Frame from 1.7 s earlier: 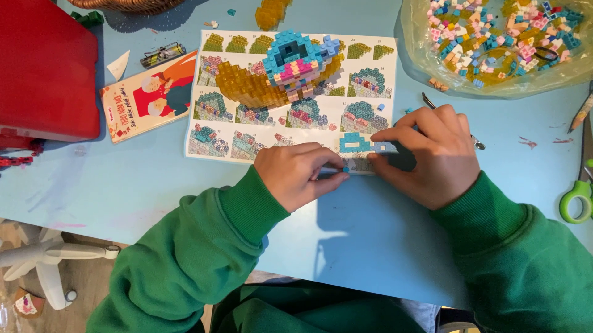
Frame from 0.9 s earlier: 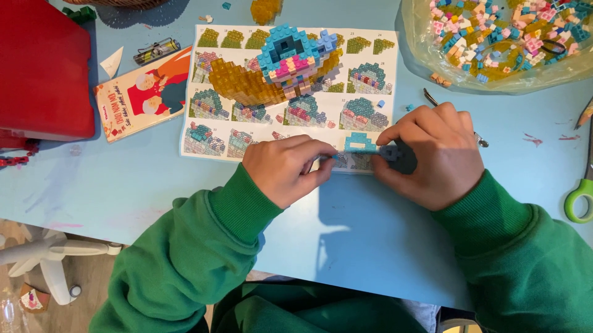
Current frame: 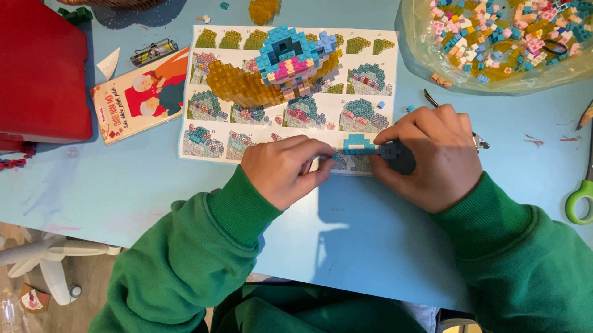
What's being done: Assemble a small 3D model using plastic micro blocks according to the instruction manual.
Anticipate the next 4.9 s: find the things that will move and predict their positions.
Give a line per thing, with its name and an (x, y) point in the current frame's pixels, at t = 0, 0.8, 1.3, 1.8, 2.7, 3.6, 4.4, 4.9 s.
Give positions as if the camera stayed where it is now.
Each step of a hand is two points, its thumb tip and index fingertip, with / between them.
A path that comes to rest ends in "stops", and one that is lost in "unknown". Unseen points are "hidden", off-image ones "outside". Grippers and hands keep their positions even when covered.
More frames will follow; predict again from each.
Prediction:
tiny teal block: (335, 157) (334, 154) (335, 154) (335, 150) (337, 143) (338, 144) (340, 147) (339, 150)
left hand: (329, 159)/(329, 154) (328, 158)/(329, 152) (328, 156)/(331, 149) (329, 153)/(330, 148) (331, 146)/(329, 140) (330, 144)/(330, 144) (335, 150)/(335, 145) (336, 154)/(333, 148)

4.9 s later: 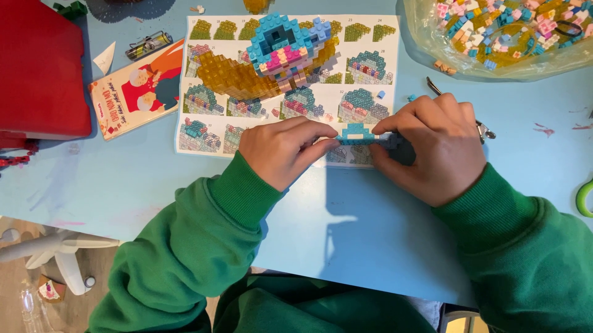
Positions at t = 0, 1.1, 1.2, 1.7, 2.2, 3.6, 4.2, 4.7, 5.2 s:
flat teal and light blue block sub-assembly: (360, 136) (361, 137) (361, 137) (361, 137) (362, 137) (363, 137) (370, 149) stops
left hand: (335, 142)/(331, 136) (332, 137)/(332, 135) (332, 138)/(332, 135) (333, 137)/(333, 136) (335, 139)/(333, 139) (318, 148)/(336, 133) (326, 144)/(336, 141) (329, 155)/(329, 151) (334, 154)/(335, 153)
right hand: (373, 145)/(378, 131) (373, 146)/(378, 131) (375, 145)/(379, 131) (373, 145)/(379, 131) (373, 146)/(380, 131) (372, 146)/(379, 135) (531, 70)/(535, 58) unknown

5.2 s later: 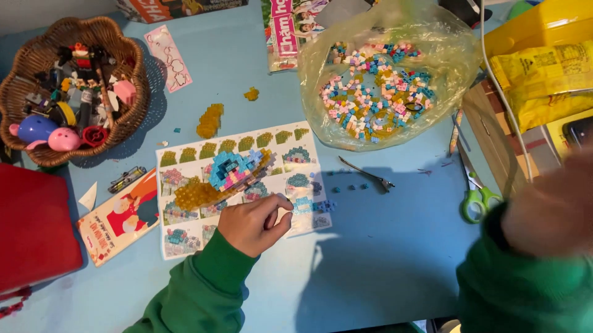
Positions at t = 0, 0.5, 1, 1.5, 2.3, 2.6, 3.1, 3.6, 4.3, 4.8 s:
tiny teal block: hidden hidden hidden hidden hidden hidden (352, 102) (315, 193) (307, 221) (310, 211)
right hand: (526, 114)/(508, 109) (347, 101)/(342, 100) (346, 107)/(340, 101) (353, 100)/(353, 92) (356, 102)/(345, 99) (347, 102)/(344, 98) (357, 102)/(350, 98) (323, 193)/(318, 188) (313, 221)/(319, 222) (317, 209)/(316, 209)

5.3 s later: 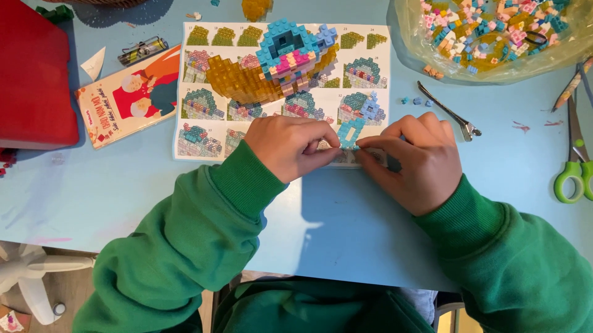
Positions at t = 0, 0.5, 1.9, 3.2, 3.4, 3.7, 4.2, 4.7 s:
left hand: (332, 150)/(330, 147) (338, 147)/(345, 133) (338, 150)/(340, 140) (339, 151)/(342, 143) (339, 152)/(342, 144) (340, 152)/(344, 143) (339, 151)/(342, 136) (327, 147)/(338, 140)
right hand: (364, 147)/(365, 146) (361, 149)/(365, 147) (357, 152)/(361, 149) (356, 152)/(363, 153) (356, 149)/(361, 155) (356, 150)/(362, 158) (378, 148)/(362, 133) (375, 132)/(372, 110)

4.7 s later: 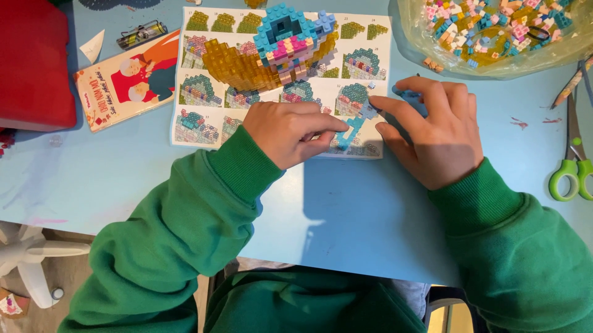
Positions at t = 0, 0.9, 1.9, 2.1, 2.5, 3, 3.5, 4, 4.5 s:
flat teal and light blue block sub-assembly: (354, 129) (353, 122) (355, 124) (354, 123) (357, 125) (366, 119) (366, 119) (366, 119) (363, 127)
tiny teal block: (407, 114) (407, 114) (407, 114) (407, 114) (407, 114) (408, 130) (381, 140) (340, 140) (333, 141)
left hand: (329, 135)/(341, 129) (333, 131)/(330, 114) (334, 132)/(333, 116) (333, 132)/(334, 114) (332, 132)/(335, 115) (363, 138)/(370, 113) (370, 144)/(378, 129) (332, 141)/(336, 134) (326, 140)/(333, 133)
right hand: (379, 121)/(377, 99) (376, 135)/(395, 121) (442, 120)/(448, 96) (437, 122)/(440, 99) (411, 117)/(411, 105) (411, 134)/(410, 121) (390, 150)/(391, 134) (372, 139)/(378, 109) (366, 153)/(376, 131)

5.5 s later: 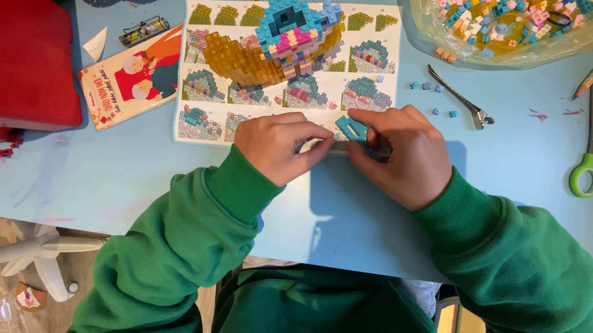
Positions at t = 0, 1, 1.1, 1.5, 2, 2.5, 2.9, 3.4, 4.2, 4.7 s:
flat teal and light blue block sub-assembly: (355, 130) (350, 136) (350, 136) (349, 136) (353, 130) (357, 134) (362, 130) (360, 132) (364, 135) (381, 137)
left hand: (329, 138)/(329, 137) (327, 137)/(327, 139) (327, 137)/(326, 139) (327, 139)/(326, 139) (327, 139)/(327, 139) (326, 139)/(325, 141) (331, 140)/(327, 146) (333, 139)/(330, 145) (341, 150)/(335, 126) (352, 151)/(345, 125)
right hand: (352, 146)/(350, 115) (351, 148)/(343, 123) (350, 148)/(343, 123) (350, 147)/(342, 123) (349, 142)/(339, 126) (346, 143)/(340, 128) (353, 144)/(343, 127) (354, 148)/(342, 129) (507, 85)/(489, 65) (435, 111)/(431, 95)

